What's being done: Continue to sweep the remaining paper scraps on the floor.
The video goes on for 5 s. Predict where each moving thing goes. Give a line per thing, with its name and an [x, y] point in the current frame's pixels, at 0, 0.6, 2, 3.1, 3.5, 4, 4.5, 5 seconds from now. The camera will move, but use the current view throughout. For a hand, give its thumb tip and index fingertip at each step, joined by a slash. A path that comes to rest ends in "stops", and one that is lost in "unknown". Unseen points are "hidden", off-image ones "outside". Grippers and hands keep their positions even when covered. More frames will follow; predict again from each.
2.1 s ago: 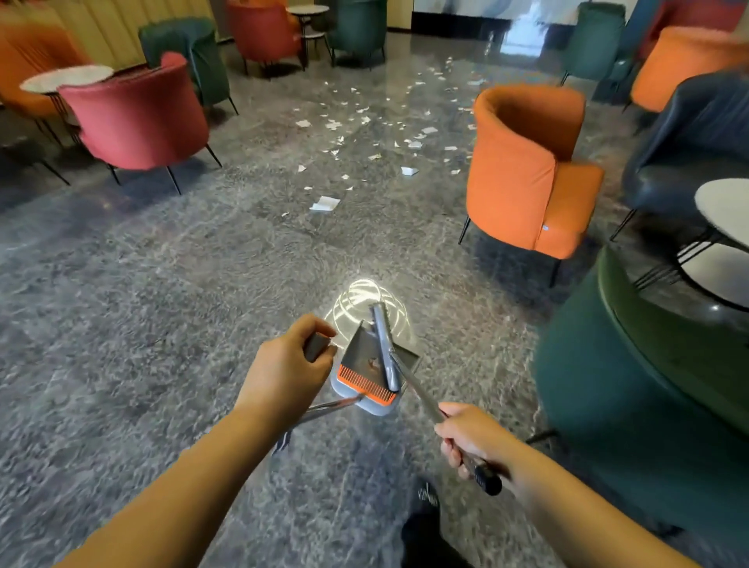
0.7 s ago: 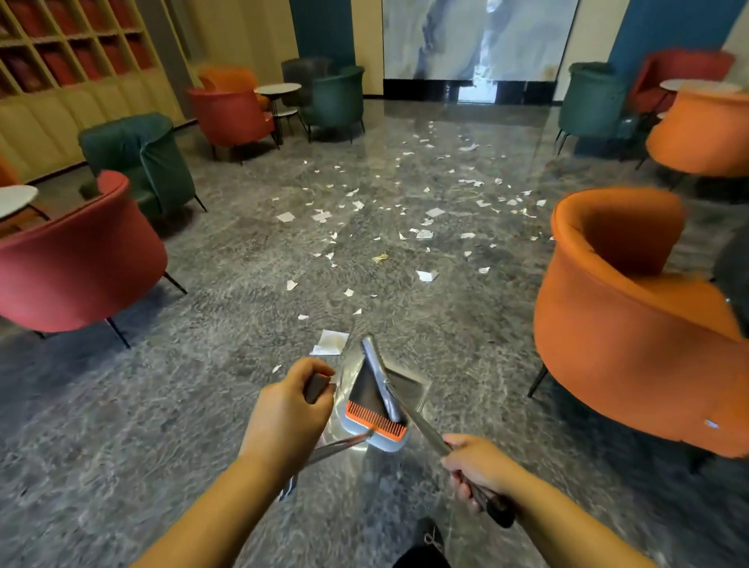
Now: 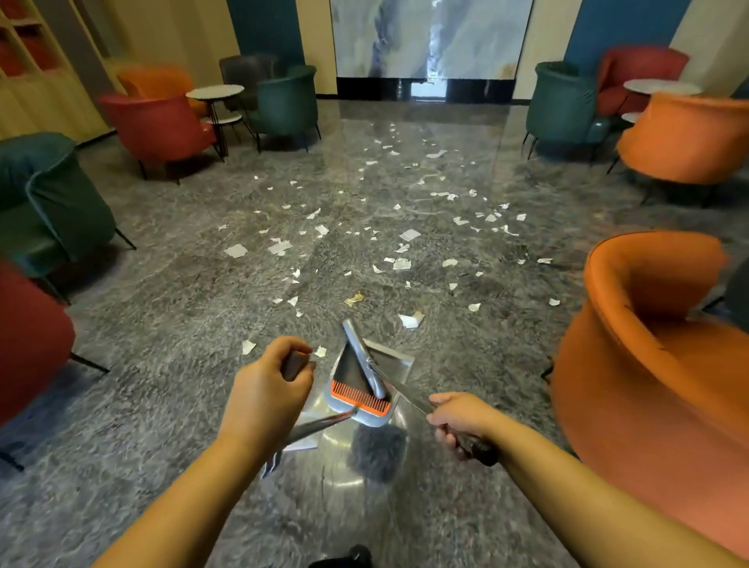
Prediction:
gray dustpan with orange comb: [365, 384] [398, 229] [441, 129] [483, 133] [523, 151] [560, 165] [554, 163] [531, 150]
gray broom with metal handle: [372, 365] [407, 247] [444, 153] [505, 156] [553, 177] [589, 198] [557, 187] [554, 173]
small white paper scrap: [554, 302] [554, 302] [554, 302] [554, 302] [554, 302] [554, 302] [548, 182] [529, 148]
left hand: [311, 365]/[310, 358] [365, 216]/[365, 205] [423, 124]/[424, 117] [476, 126]/[475, 123] [522, 143]/[522, 144] [569, 157]/[569, 158] [565, 158]/[565, 158] [533, 141]/[533, 140]
right hand: [432, 420]/[423, 409] [440, 276]/[438, 275] [461, 166]/[462, 172] [501, 169]/[499, 171] [543, 192]/[542, 189] [580, 209]/[577, 210] [557, 197]/[555, 197] [551, 184]/[550, 183]

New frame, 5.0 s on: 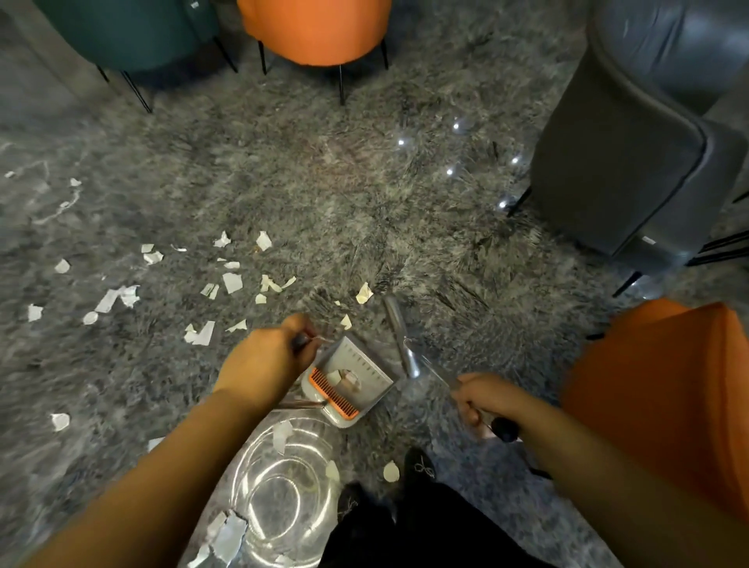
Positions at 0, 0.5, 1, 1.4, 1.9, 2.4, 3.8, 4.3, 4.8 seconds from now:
gray dustpan with orange comb: [348, 381] [301, 320] [307, 265] [302, 273] [290, 355] [280, 532] outside outside outside
gray broom with metal handle: [407, 342] [386, 274] [367, 246] [330, 287] [326, 339] [347, 405] outside outside outside
cream paper scrap: [364, 294] [364, 294] [357, 302] [314, 357] hidden hidden hidden hidden hidden
tiny cream paper scrap: [346, 322] [346, 322] [346, 322] [299, 365] hidden hidden hidden hidden hidden
left hand: [317, 342]/[311, 336] [274, 287]/[265, 285] [272, 234]/[263, 235] [270, 243]/[260, 245] [248, 336]/[237, 336] [204, 527]/[187, 532] outside outside outside
right hand: [455, 400]/[452, 402] [430, 300]/[431, 305] [415, 265]/[410, 271] [394, 291]/[381, 292] [396, 348]/[389, 332] [415, 416]/[406, 397] outside outside outside

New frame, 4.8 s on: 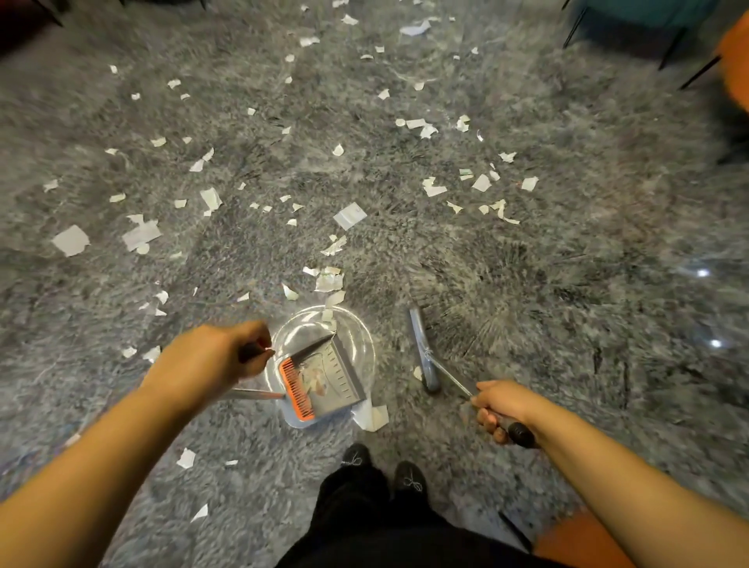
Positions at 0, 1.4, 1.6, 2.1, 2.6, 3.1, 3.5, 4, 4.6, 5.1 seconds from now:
gray dustpan with orange comb: [320, 379] [247, 503] [242, 510] outside outside outside outside outside outside outside
gray broom with metal handle: [428, 354] [294, 467] [303, 466] [267, 481] outside outside outside outside outside outside
folded white paper piece: [371, 416] [303, 438] [303, 442] [262, 475] [164, 555] hidden hidden hidden hidden hidden
left hand: [269, 359]/[262, 348] [225, 468]/[215, 461] [210, 478]/[205, 469] outside outside outside outside outside outside outside
right hand: [477, 403]/[469, 391] [361, 541]/[363, 502] [368, 541]/[371, 501] [340, 526]/[340, 487] outside outside outside outside outside outside

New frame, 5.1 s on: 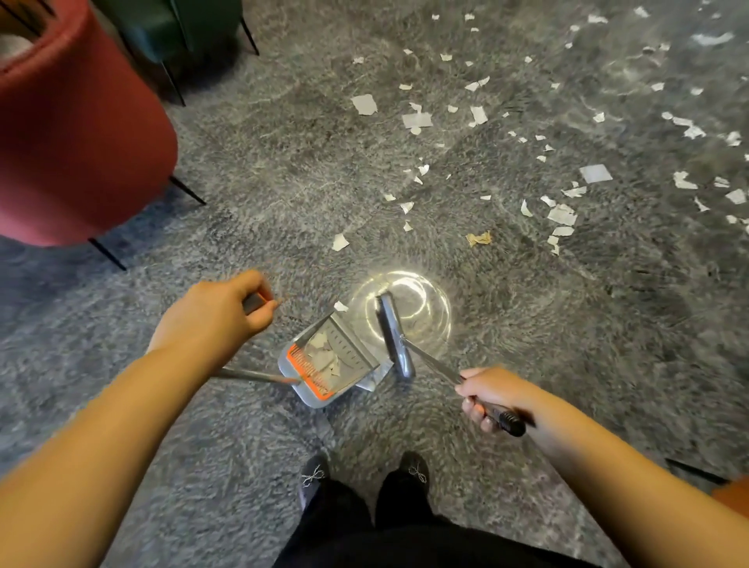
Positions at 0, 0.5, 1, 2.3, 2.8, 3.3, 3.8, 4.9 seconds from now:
gray dustpan with orange comb: [326, 361] [255, 411] [229, 411] [81, 456] [82, 442] [94, 425] [107, 373] [226, 260]
gray broom with metal handle: [400, 338] [366, 379] [273, 416] [231, 382] [208, 398] [128, 437] [133, 373] [331, 258]
large white paper sheet: [374, 372] [362, 368] [297, 384] [281, 369] [262, 384] hidden hidden hidden
left hand: [275, 306]/[264, 304] [232, 355]/[226, 350] [212, 360]/[203, 357] [32, 399]/[25, 397] [59, 368]/[47, 371] [56, 359]/[47, 362] [63, 320]/[56, 321] [206, 205]/[201, 204]
right hand: [459, 392]/[457, 371] [401, 435]/[404, 427] [336, 466]/[336, 452] [286, 419]/[297, 395] [260, 435]/[269, 411] [218, 455]/[227, 429] [241, 406]/[240, 385] [374, 289]/[380, 279]

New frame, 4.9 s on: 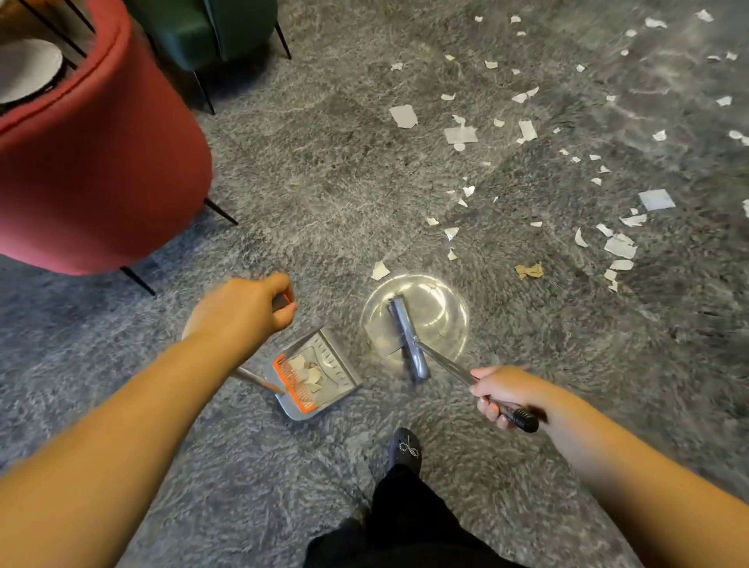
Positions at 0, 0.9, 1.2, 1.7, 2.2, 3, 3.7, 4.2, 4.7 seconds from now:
gray dustpan with orange comb: [315, 374] [290, 370] [267, 388] [239, 410] [230, 401] [304, 268] [328, 193] [312, 184] [289, 184]
gray broom with metal handle: [414, 341] [299, 389] [265, 409] [261, 402] [279, 379] [381, 258] [395, 215] [379, 207] [325, 214]
large white paper sheet: hidden hidden hidden hidden [237, 385] [307, 258] [331, 185] [315, 176] [293, 176]
left hand: [291, 304]/[285, 303] [257, 316]/[253, 313] [245, 324]/[243, 320] [233, 333]/[224, 331] [199, 332]/[193, 335] [272, 215]/[263, 212] [316, 141]/[313, 137] [300, 136]/[296, 131] [294, 130]/[288, 129]
right hand: [473, 390]/[471, 368] [387, 433]/[379, 406] [368, 456]/[359, 423] [362, 470]/[359, 432] [375, 449]/[358, 432] [438, 310]/[435, 296] [430, 260]/[425, 252] [398, 258]/[392, 258] [362, 257]/[359, 261]

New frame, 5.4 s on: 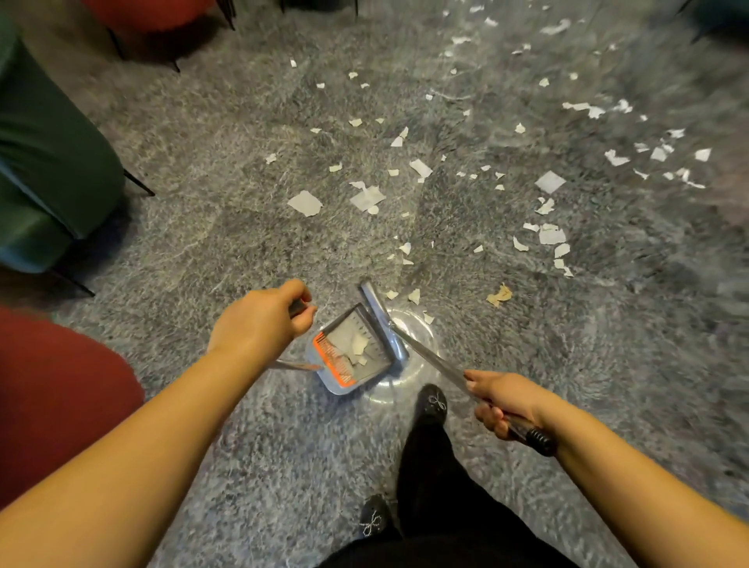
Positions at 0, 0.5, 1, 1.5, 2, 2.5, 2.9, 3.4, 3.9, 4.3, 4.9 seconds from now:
gray dustpan with orange comb: [350, 350] [380, 241] [377, 208] [344, 198] [353, 154] [383, 116] [388, 108] [366, 107] [369, 110] [372, 112] [363, 113]
gray broom with metal handle: [390, 324] [454, 242] [422, 236] [368, 221] [394, 173] [447, 140] [441, 143] [383, 142] [401, 142] [435, 150] [387, 150]
large white paper sheet: [346, 336] [377, 232] [375, 199] hidden hidden hidden hidden hidden hidden hidden hidden
left hand: [312, 308]/[302, 303] [353, 197]/[352, 193] [361, 158]/[363, 154] [334, 155]/[328, 150] [336, 115]/[331, 113] [375, 84]/[370, 82] [369, 79]/[366, 74] [366, 78]/[361, 76] [368, 81]/[363, 76] [364, 75]/[359, 68] [361, 79]/[355, 76]
right hand: [470, 386]/[458, 370] [503, 281]/[495, 278] [460, 274]/[450, 275] [411, 262]/[399, 256] [431, 214]/[426, 210] [474, 167]/[470, 170] [464, 169]/[454, 172] [416, 168]/[408, 164] [428, 174]/[424, 175] [457, 178]/[454, 181] [414, 178]/[403, 178]

